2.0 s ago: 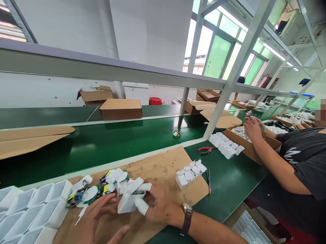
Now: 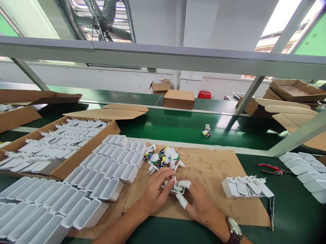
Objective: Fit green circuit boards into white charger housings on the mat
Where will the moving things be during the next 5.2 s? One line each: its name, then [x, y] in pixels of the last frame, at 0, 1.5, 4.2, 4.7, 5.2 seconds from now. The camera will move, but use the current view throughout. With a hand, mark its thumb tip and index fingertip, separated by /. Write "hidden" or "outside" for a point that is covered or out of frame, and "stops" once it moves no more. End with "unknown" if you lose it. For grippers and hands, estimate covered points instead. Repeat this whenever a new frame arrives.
white charger with plug cap: [174, 187] [180, 176] [223, 187] stops
green circuit board with white plug: [207, 133] [207, 133] [175, 129] [191, 194] [185, 199]
left hand: [171, 180]/[176, 174] [177, 189]/[174, 172] [176, 134]/[172, 130] [184, 196]/[199, 184] [135, 192]/[145, 173]
right hand: [181, 194]/[175, 186] [185, 192]/[186, 182] unknown

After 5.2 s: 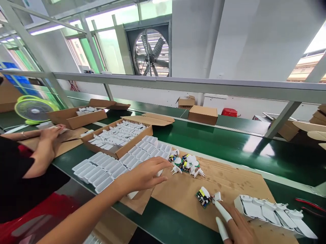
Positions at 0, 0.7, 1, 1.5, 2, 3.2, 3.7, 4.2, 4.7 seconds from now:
green circuit board with white plug: [205, 197] [200, 195] [202, 195] [216, 176] [207, 168] [208, 167] [202, 172] [203, 175] [204, 175]
white charger housing: hidden [158, 168] [160, 169] [191, 188] [189, 185] [187, 189] stops
left hand: [166, 178]/[174, 167] [152, 177]/[158, 170] [159, 173]/[159, 175] [190, 196]/[194, 186] [187, 194]/[192, 175] [191, 204]/[193, 178] [190, 194]/[195, 173] [191, 195]/[196, 177] [190, 195]/[196, 178]

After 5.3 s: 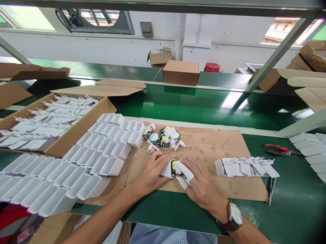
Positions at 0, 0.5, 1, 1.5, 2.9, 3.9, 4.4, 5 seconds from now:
green circuit board with white plug: [175, 167] [174, 169] [175, 175] [168, 172] [169, 169] [176, 155] [175, 158] [175, 163]
white charger housing: [169, 169] [168, 170] [169, 175] [168, 173] [170, 172] [174, 170] [173, 178] [175, 170]
left hand: [173, 170]/[177, 155] [175, 181]/[175, 156] [174, 185]/[179, 163] [170, 183]/[175, 155] [163, 169]/[167, 153] [173, 187]/[167, 154] [175, 191]/[173, 165] [170, 180]/[167, 159]
right hand: [189, 176]/[179, 165] [181, 190]/[179, 164] [193, 178]/[180, 169] [182, 177]/[171, 171] [178, 177]/[172, 169] [181, 169]/[177, 165] [177, 171]/[173, 175] [183, 174]/[175, 167]

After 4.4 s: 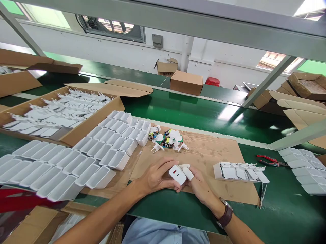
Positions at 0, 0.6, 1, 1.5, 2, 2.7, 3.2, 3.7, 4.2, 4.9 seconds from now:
white charger with plug cap: [221, 171] [221, 171] [221, 171] [221, 171] [221, 171] [221, 171] [222, 169] [194, 164] [188, 167] [172, 172]
green circuit board with white plug: [180, 158] [180, 162] [178, 164] [181, 166] [181, 166] [218, 169] [215, 166] [186, 161] [180, 165] [165, 169]
white charger housing: [178, 175] [179, 168] [179, 167] [181, 168] [180, 168] [218, 172] [215, 169] [185, 163] [180, 168] [164, 171]
white charger with plug cap: [230, 172] [230, 172] [230, 172] [230, 172] [230, 172] [230, 172] [229, 171] [205, 167] [198, 168] [198, 168]
row of white chargers: [251, 174] [251, 174] [251, 174] [251, 174] [251, 174] [251, 174] [242, 171] [219, 171] stops
left hand: [178, 187]/[179, 162] [175, 177]/[174, 156] [173, 166]/[173, 153] [172, 168]/[181, 170] [177, 173]/[182, 172] [213, 177]/[215, 172] [224, 190]/[219, 151] [192, 182]/[189, 147] [183, 178]/[189, 148] [159, 165]/[165, 153]
right hand: [181, 169]/[176, 173] [186, 173]/[180, 165] [185, 174]/[180, 168] [182, 174]/[187, 159] [181, 175]/[184, 157] [268, 192]/[276, 176] unknown

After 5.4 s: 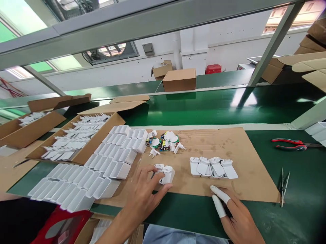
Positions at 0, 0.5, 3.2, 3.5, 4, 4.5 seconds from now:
white charger with plug cap: [195, 167] [195, 167] [195, 167] [195, 167] [174, 171] [173, 170]
left hand: [166, 180]/[164, 176] [159, 181]/[162, 176] [90, 142]/[88, 131] [190, 182]/[195, 155] [170, 180]/[184, 156] [174, 172]/[169, 168]

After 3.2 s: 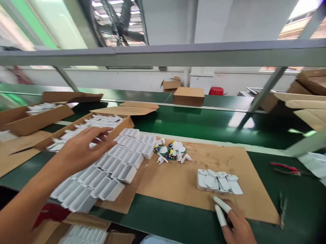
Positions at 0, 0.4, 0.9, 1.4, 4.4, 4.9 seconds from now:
white charger with plug cap: [202, 180] [202, 180] [183, 181] [182, 180] hidden hidden
left hand: [116, 140]/[114, 131] [200, 193]/[205, 167] [179, 189]/[194, 167] [184, 181]/[178, 178] unknown

